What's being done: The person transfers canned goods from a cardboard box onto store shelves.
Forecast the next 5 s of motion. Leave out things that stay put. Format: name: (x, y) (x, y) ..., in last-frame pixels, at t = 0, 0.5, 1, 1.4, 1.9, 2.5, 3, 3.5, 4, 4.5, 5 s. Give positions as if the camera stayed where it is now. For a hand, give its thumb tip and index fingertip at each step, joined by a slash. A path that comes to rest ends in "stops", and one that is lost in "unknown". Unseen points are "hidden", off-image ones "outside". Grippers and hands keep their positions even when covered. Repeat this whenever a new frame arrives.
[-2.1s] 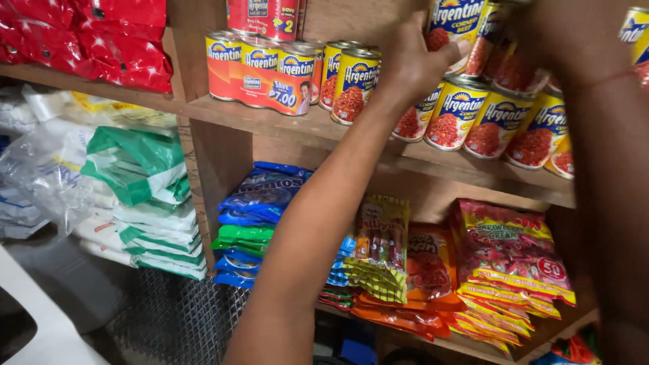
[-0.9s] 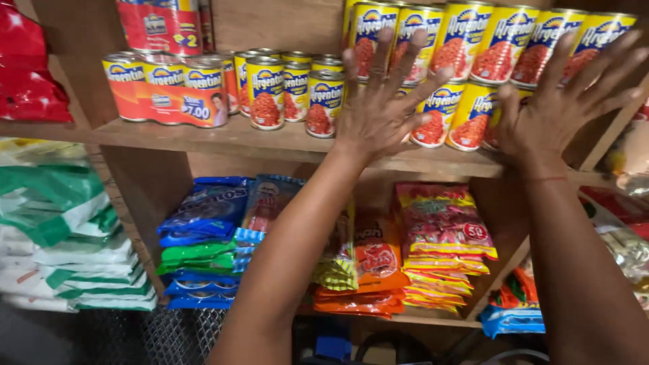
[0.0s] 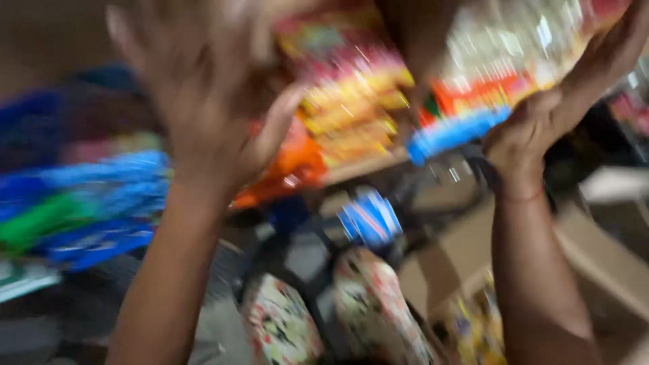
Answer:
left hand: (291, 96)/(238, 13) (414, 289)/(415, 271) (420, 297)/(422, 285) (425, 295)/(424, 282) (436, 296)/(433, 280) (428, 295)/(426, 280) (432, 295)/(429, 280) (431, 289)/(428, 274) (425, 286)/(423, 272) (429, 283)/(425, 270) (428, 281)/(425, 269)
right hand: (537, 91)/(621, 31) outside (486, 337)/(501, 326) (475, 360)/(483, 358) (460, 362)/outside (487, 343)/(496, 351) (468, 352)/(469, 351) (552, 364)/(537, 361) (497, 338)/(506, 342) (480, 353)/(498, 358) (504, 364)/(510, 362)

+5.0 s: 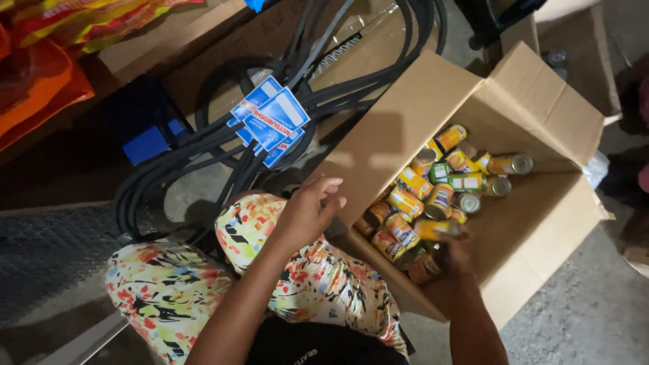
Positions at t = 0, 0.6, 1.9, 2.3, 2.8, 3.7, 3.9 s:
small yellow Argentina corned beef can: (438, 230) (447, 231) (359, 195) (358, 190) (358, 191) (172, 204) outside
large yellow Argentina corned beef can: (424, 268) (424, 268) (424, 268) (424, 268) (393, 251) (164, 269) outside
left hand: (343, 200)/(338, 182) (340, 199)/(336, 179) (360, 202)/(361, 190) (360, 199)/(352, 177) (356, 195)/(356, 180) (190, 240)/(165, 175) outside
right hand: (438, 231)/(444, 225) (472, 215)/(440, 206) (424, 227)/(425, 224) (445, 251)/(448, 247) (387, 257)/(393, 239) (308, 140)/(274, 111) (89, 177)/(32, 110)

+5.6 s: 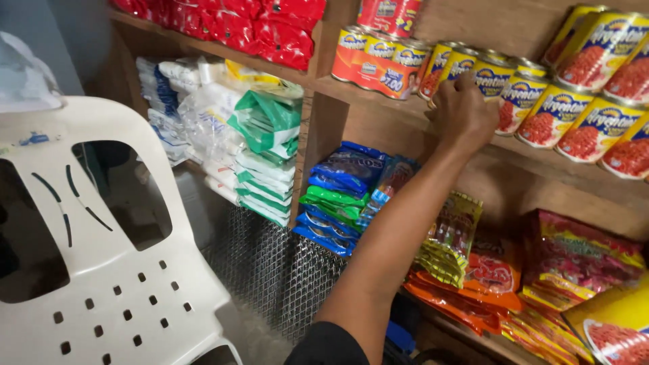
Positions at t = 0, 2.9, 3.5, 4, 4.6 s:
large yellow Argentina corned beef can: hidden (643, 326) (637, 322) (581, 206) hidden
left hand: (498, 104)/(468, 76) (481, 67)/(470, 55) (481, 110)/(505, 47) (569, 250)/(577, 183) (639, 45)/(610, 12)

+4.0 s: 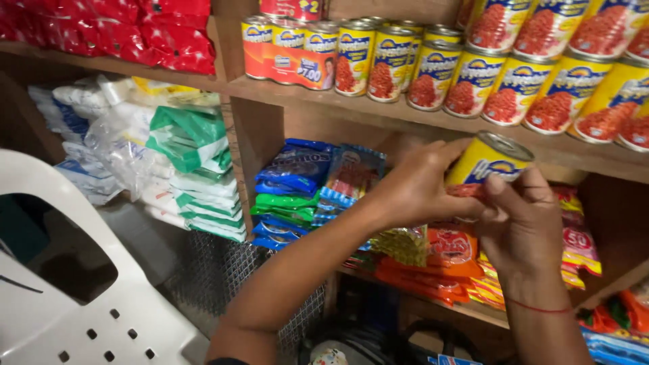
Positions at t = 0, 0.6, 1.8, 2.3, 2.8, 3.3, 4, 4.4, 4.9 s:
left hand: (486, 214)/(484, 147) (514, 3)/outside unknown
right hand: (493, 180)/(499, 154) (481, 186)/(560, 155) (474, 184)/(539, 157) (486, 209)/(539, 154) outside outside outside outside outside

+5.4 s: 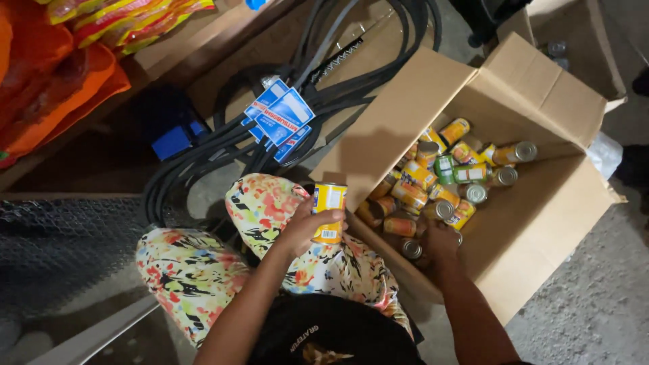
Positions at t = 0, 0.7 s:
small yellow can with blue logo: (418, 243) (378, 226)
left hand: (339, 213)/(338, 205) (327, 203)/(348, 198)
right hand: (421, 238)/(427, 214) (399, 199)/(385, 189)

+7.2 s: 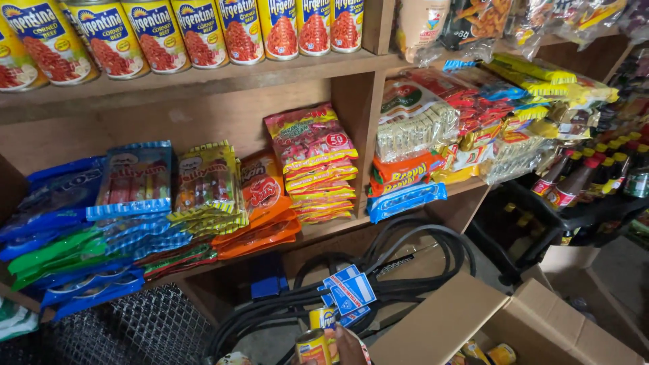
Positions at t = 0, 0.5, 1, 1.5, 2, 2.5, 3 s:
small yellow-orange labeled can: hidden hidden outside outside (278, 361) (274, 344) (292, 349)
small yellow can with blue logo: (324, 326) (302, 337) (300, 358) (305, 356) outside (323, 340) (328, 336)
right hand: (341, 329)/(326, 327) (315, 353)/(325, 326) (309, 364)/(313, 335) (301, 361)/(315, 321) outside/(312, 336) (329, 351)/(326, 330) (333, 339)/(328, 322)

